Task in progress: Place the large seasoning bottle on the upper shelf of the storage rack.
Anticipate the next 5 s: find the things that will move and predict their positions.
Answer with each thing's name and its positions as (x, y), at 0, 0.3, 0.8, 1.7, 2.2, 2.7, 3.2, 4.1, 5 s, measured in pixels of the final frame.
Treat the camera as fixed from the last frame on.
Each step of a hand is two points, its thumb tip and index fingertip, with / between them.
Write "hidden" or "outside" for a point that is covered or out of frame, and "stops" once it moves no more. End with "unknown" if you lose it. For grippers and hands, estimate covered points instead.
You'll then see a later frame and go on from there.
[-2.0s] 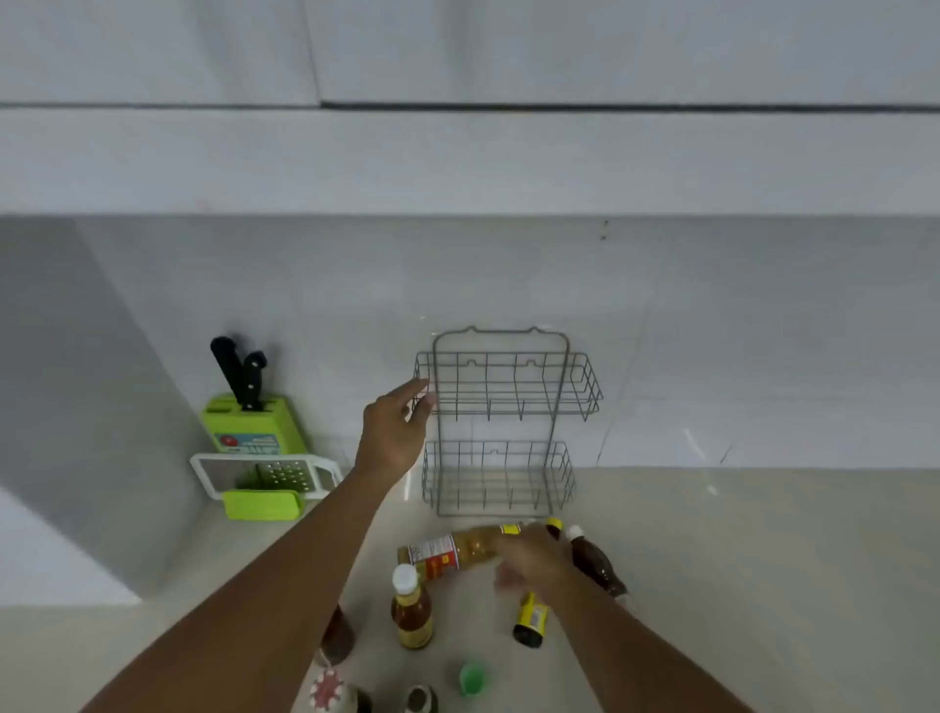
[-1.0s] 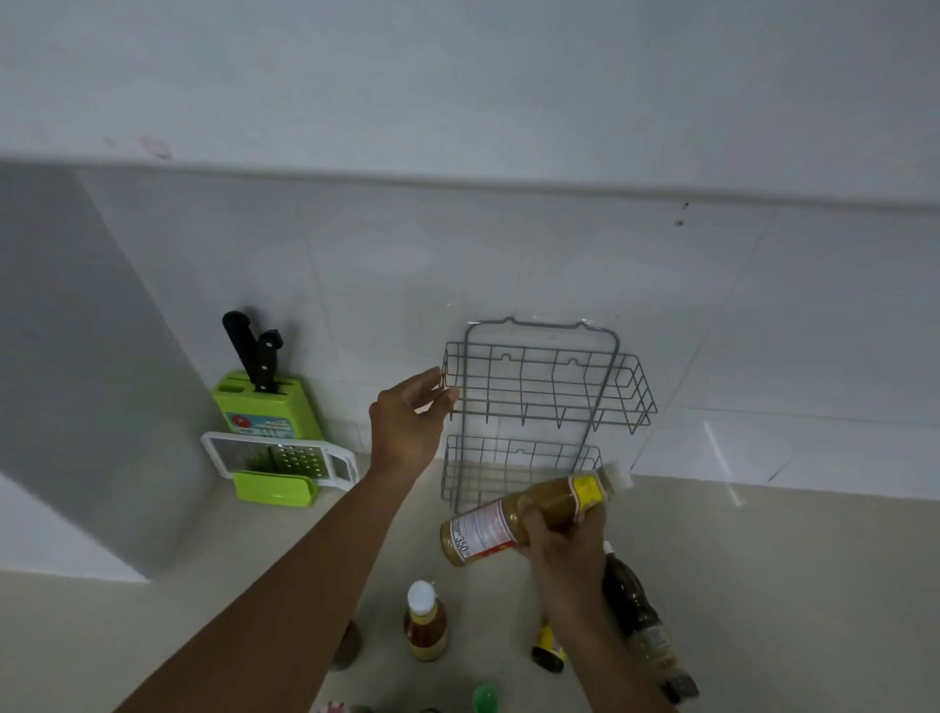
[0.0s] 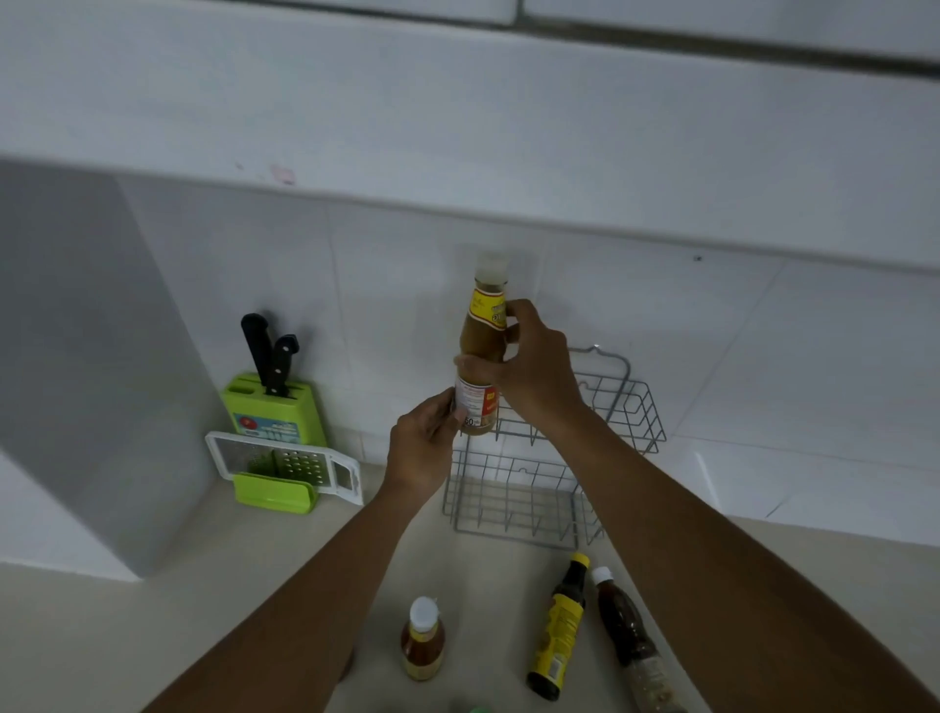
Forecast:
Maggi bottle with yellow cap and label: (560, 629) (560, 629) (560, 629) (560, 629) (572, 635) (566, 606) (611, 433) (555, 371) (529, 388)
dark fish sauce bottle with white cap: (633, 644) (633, 644) (633, 644) (633, 644) (633, 644) (640, 642) (647, 637) (653, 350) (572, 380)
left hand: (462, 410)/(457, 386) (459, 416)/(454, 389) (458, 416)/(453, 392) (472, 381)/(465, 358) (595, 576)/(579, 547) (582, 629)/(558, 597) (599, 404)/(584, 373) (572, 371)/(546, 335) (537, 348)/(525, 328)
right hand: (457, 360)/(493, 313) (482, 367)/(480, 309) (449, 341)/(490, 300) (497, 394)/(519, 329) (655, 593)/(644, 564) (616, 659)/(641, 629) (618, 657)/(633, 631) (627, 362)/(647, 325) (567, 410)/(569, 370)

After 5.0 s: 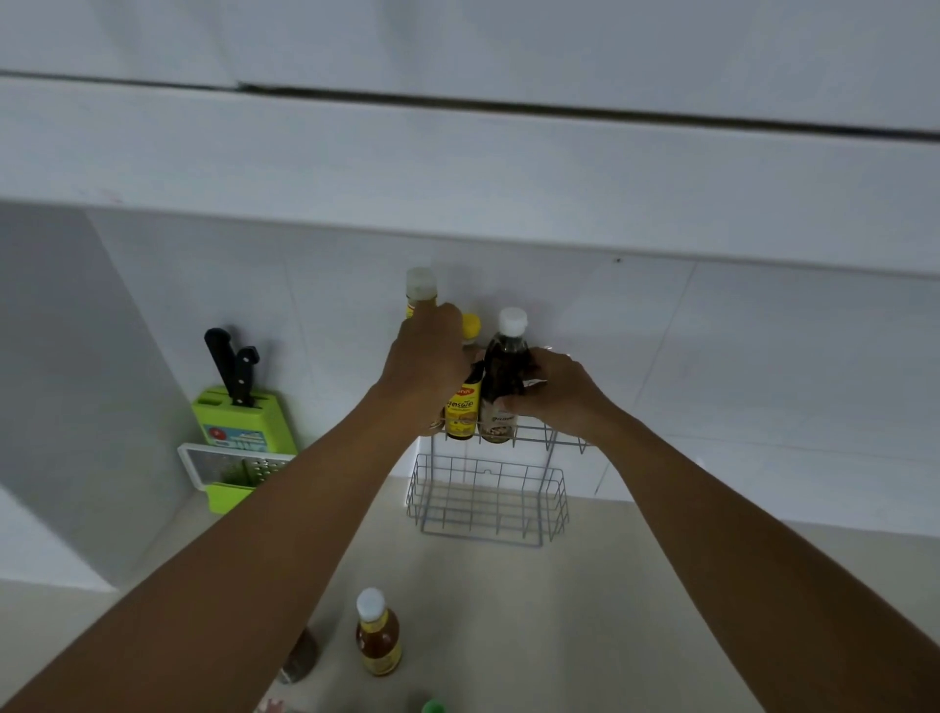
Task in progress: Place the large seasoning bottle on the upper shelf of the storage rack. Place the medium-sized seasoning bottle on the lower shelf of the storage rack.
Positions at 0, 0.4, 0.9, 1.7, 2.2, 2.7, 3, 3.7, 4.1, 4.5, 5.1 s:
ketchup bottle with gold cap: (298, 653) (298, 653) (298, 653) (266, 614) (269, 585) (365, 530) (343, 560) (353, 543) (372, 520) (392, 480) (419, 471)
left hand: (468, 349)/(457, 331) (489, 339)/(462, 273) (307, 476)/(339, 457) (298, 651)/(296, 592) (317, 612)/(338, 588) (400, 549)/(391, 520) (394, 576)/(397, 559) (436, 579)/(431, 498) (415, 562)/(417, 503) (424, 523)/(418, 456) (390, 535)/(400, 499)
right hand: (503, 407)/(508, 369) (506, 434)/(516, 378) (499, 459)/(497, 433) (282, 610)/(260, 548) (317, 519)/(344, 482) (444, 450)/(456, 483) (419, 455)/(429, 472) (425, 398)/(417, 383) (460, 391)/(465, 411) (409, 484)/(423, 457) (443, 499)/(438, 466)

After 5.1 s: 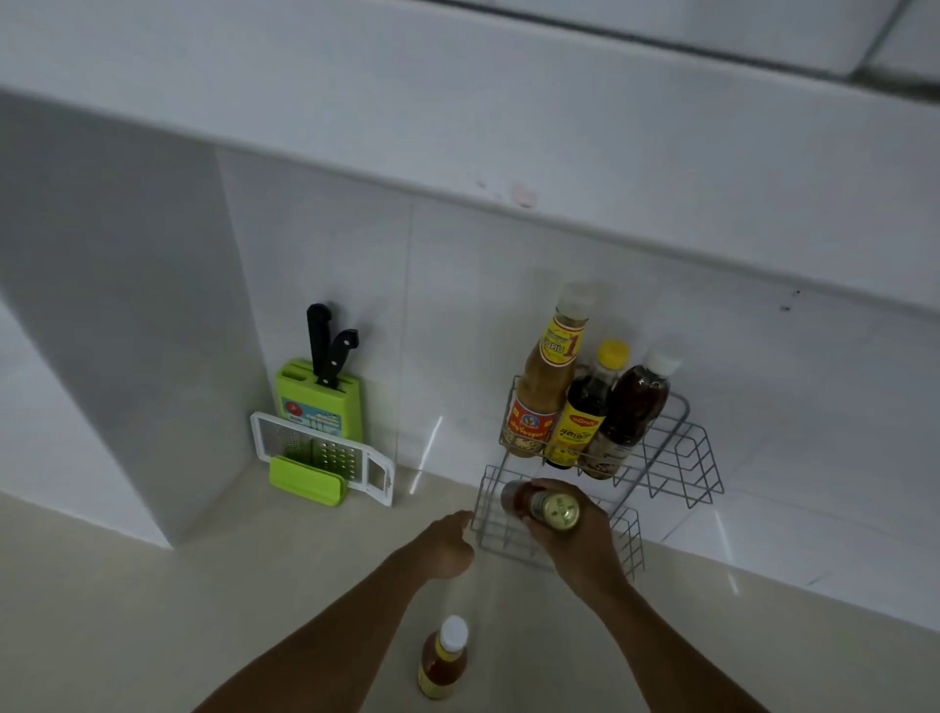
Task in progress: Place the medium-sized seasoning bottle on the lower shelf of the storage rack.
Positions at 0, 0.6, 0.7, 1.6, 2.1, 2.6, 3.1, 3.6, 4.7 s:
ketchup bottle with gold cap: (532, 503) (505, 498) stops
chili sauce bottle with white cap and yellow label: (444, 659) (444, 659) (444, 659) (444, 659) (470, 569) (521, 587) (528, 598) (568, 550) (570, 532)
left hand: (460, 551)/(468, 511) (464, 551)/(481, 521) (465, 550)/(483, 518) (406, 583)/(434, 556) (476, 645)/(470, 569) (523, 649)/(534, 606) (512, 673)/(531, 631) (551, 602)/(555, 513) (553, 592)/(544, 516)
right hand: (530, 528)/(532, 493) (501, 503)/(507, 476) (496, 502)/(505, 471) (459, 662)/(443, 592) (510, 582)/(519, 553) (611, 487)/(628, 511) (629, 539)/(635, 540) (650, 496)/(658, 555) (555, 537)/(564, 512)

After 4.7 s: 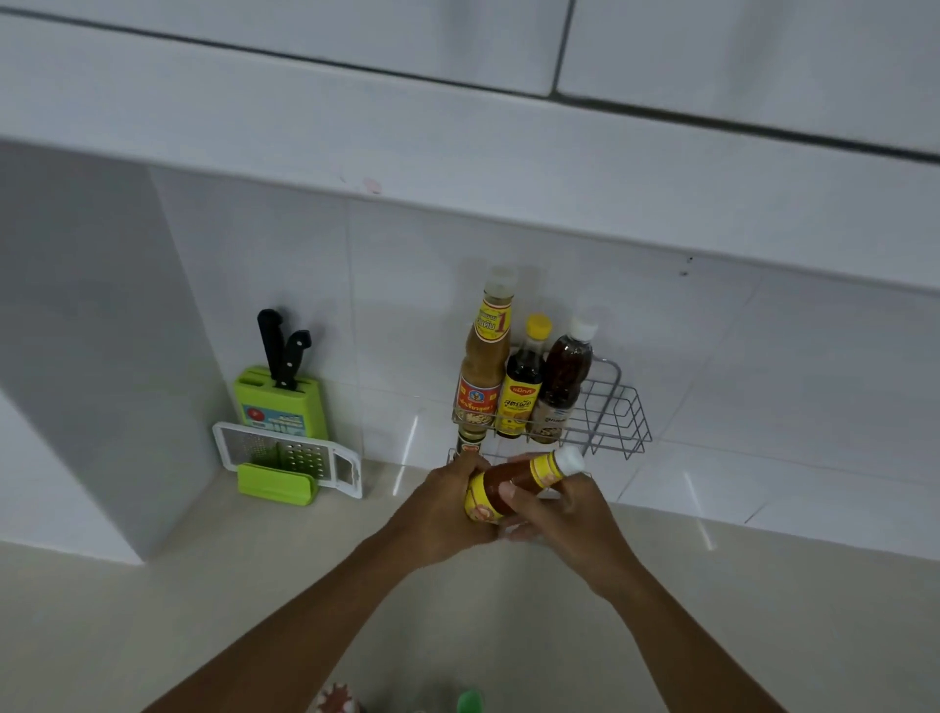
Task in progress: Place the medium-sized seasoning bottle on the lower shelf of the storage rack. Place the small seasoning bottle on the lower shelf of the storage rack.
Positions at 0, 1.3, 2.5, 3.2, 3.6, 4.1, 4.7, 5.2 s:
chili sauce bottle with white cap and yellow label: (513, 485) (495, 478) stops
small dark bottle with green label: hidden hidden outside (494, 591) (452, 608) (475, 581) (483, 566) (519, 569)
green bottle cap: (468, 701) hidden (500, 701) (534, 554) (522, 553) (536, 539) (533, 516) (559, 545)
left hand: (506, 542)/(495, 479) (438, 522)/(430, 490) outside (518, 622)/(520, 571) (475, 642)/(492, 624) (509, 609)/(503, 594) (511, 596)/(512, 587) (538, 601)/(530, 560)
right hand: (501, 491)/(510, 471) (493, 502)/(517, 461) outside/(492, 680) (548, 583)/(519, 516) (535, 560)/(504, 536) (538, 538)/(520, 536) (555, 544)/(529, 475) (544, 504)/(577, 569)

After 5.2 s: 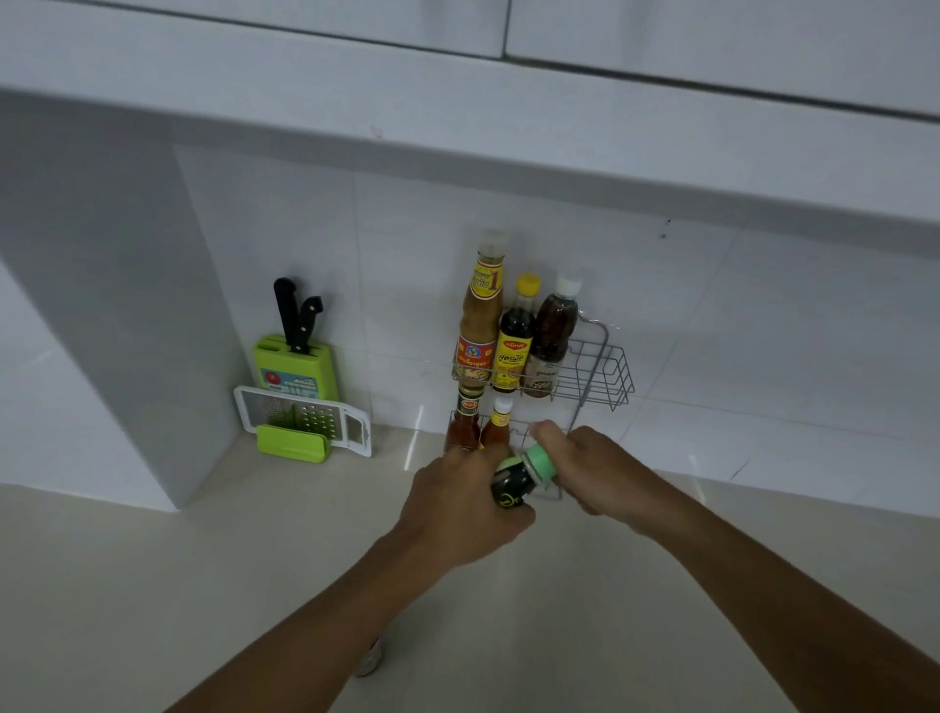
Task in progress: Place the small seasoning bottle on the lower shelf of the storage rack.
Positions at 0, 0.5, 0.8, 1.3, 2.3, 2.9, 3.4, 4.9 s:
small dark bottle with green label: (507, 484) (517, 476) (521, 438) (545, 432) (519, 454) stops
green bottle cap: (540, 462) (547, 429) (551, 408) (566, 428) (525, 433) stops
dark sauce bottle with red-and-white cap: (369, 656) (369, 656) (369, 656) (369, 656) (369, 656) (361, 633) (390, 603) (509, 474)
left hand: (523, 510)/(517, 480) (541, 504)/(535, 484) (542, 477)/(546, 441) (444, 470)/(436, 446) (436, 477)/(442, 462) (318, 642)/(353, 616) (395, 652)/(393, 639) (513, 504)/(508, 465)
right hand: (527, 429)/(555, 479) (550, 417)/(562, 449) (522, 413)/(535, 418) (541, 436)/(553, 425) (533, 474)/(556, 441) (356, 645)/(336, 589) (391, 577)/(401, 540) (566, 421)/(582, 456)

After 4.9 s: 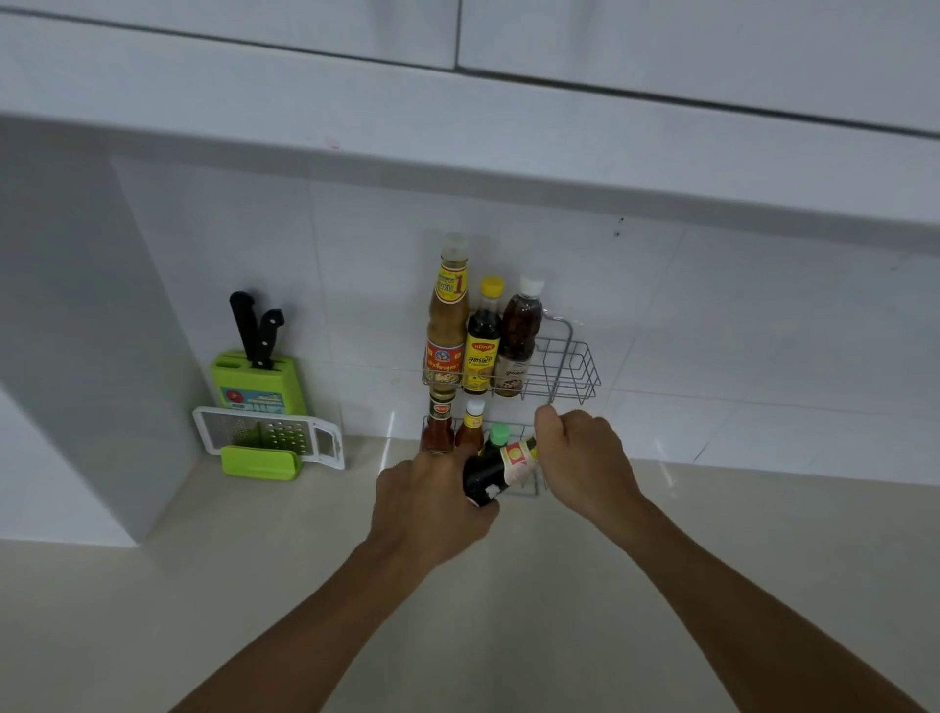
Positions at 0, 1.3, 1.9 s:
dark sauce bottle with red-and-white cap: (486, 475) (557, 438) (530, 444)
left hand: (493, 505)/(485, 467) (457, 489)/(436, 448) (443, 466)/(436, 447)
right hand: (539, 418)/(556, 451) (546, 446)/(554, 436) (534, 441)/(536, 425)

